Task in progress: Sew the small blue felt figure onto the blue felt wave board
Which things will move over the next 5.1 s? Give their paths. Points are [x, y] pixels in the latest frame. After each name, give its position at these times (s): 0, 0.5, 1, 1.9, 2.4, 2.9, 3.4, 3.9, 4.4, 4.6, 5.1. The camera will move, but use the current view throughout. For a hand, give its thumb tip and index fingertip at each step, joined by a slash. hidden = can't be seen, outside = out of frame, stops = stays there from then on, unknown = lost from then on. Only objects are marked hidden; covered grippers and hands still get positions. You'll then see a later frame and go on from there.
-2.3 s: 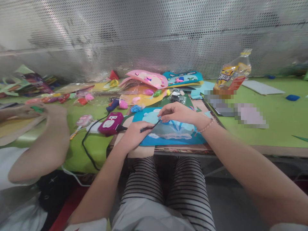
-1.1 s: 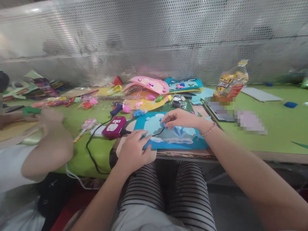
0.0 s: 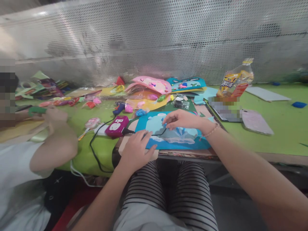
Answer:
thin black strand: [157, 135] [157, 135] [158, 135] [161, 136] [165, 137] [167, 136] [169, 136] stops
left hand: [154, 145]/[152, 134] [154, 145]/[150, 134] [155, 145]/[154, 135] [155, 145]/[158, 134] [164, 150]/[163, 137] [169, 150]/[166, 137] [170, 150]/[168, 138] [171, 150]/[168, 138] [173, 148]/[170, 138] stops
right hand: [168, 128]/[163, 126] [167, 129]/[163, 126] [169, 128]/[164, 125] [169, 132]/[165, 131] [172, 133]/[170, 134] [174, 136]/[171, 137] [174, 135]/[170, 137] [174, 136]/[170, 137] [177, 134]/[171, 137] [177, 133]/[171, 136] [178, 135]/[173, 137]

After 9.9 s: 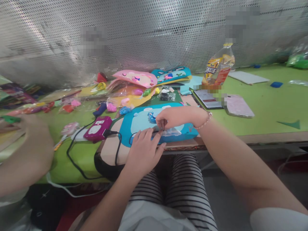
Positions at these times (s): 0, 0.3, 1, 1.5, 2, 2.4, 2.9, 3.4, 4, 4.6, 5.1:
left hand: [163, 144]/[162, 133] [163, 143]/[162, 132] [164, 144]/[164, 132] [167, 145]/[164, 132] [169, 145]/[166, 131] [167, 144]/[164, 130] [167, 144]/[166, 130] [163, 144]/[159, 130] [144, 140]/[145, 130] [154, 149]/[149, 134] [153, 148]/[148, 133]
right hand: [168, 127]/[163, 131] [169, 126]/[163, 130] [168, 126]/[164, 129] [168, 126]/[165, 129] [168, 120]/[163, 124] [168, 120]/[163, 125] [167, 121]/[163, 125] [161, 113]/[157, 117] [152, 124]/[147, 111] [153, 131]/[146, 115] [151, 131]/[145, 116]

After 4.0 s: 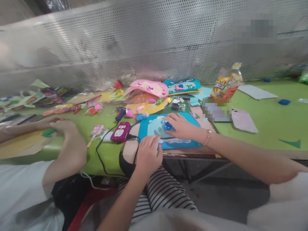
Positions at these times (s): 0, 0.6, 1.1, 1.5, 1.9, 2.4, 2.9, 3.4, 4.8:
left hand: [161, 145]/[161, 137] [168, 153]/[163, 140] [167, 152]/[163, 139] [168, 152]/[163, 138] [167, 152]/[158, 136] [160, 154]/[159, 146] [162, 149]/[157, 138] [161, 148]/[155, 137] [162, 149]/[158, 137]
right hand: [166, 132]/[162, 120] [167, 137]/[161, 124] [165, 137]/[161, 125] [167, 135]/[162, 123] [165, 135]/[161, 122] [171, 144]/[163, 139] [167, 145]/[160, 138] [166, 148]/[158, 140] [172, 147]/[160, 139]

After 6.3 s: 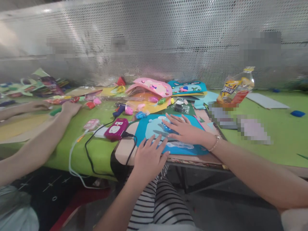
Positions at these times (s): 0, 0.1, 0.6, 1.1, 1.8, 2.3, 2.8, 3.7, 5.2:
small clear bag of black clay: [181, 107] [181, 107] [181, 107] [181, 107] [181, 107] [181, 107] [181, 107] [180, 106] [171, 109]
left hand: [167, 151]/[167, 139] [167, 151]/[163, 136] [167, 151]/[161, 136] [167, 151]/[162, 136] [166, 151]/[159, 136] [151, 140]/[150, 122] [160, 93]/[161, 94] [162, 108]/[162, 108] [172, 101]/[169, 118]
right hand: [168, 137]/[161, 122] [167, 138]/[160, 123] [164, 141]/[157, 123] [163, 138]/[157, 124] [162, 139]/[155, 124] [195, 108]/[193, 100] unknown

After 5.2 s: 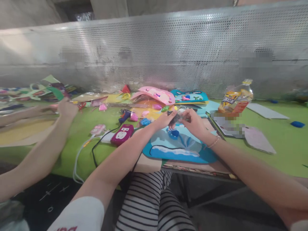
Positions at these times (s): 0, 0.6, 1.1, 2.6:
left hand: [178, 110]/[175, 126] [176, 110]/[172, 122] [180, 114]/[175, 121] [176, 110]/[175, 117]
right hand: [180, 121]/[183, 117] [182, 120]/[181, 117] [177, 119]/[180, 117] [186, 114]/[183, 114]

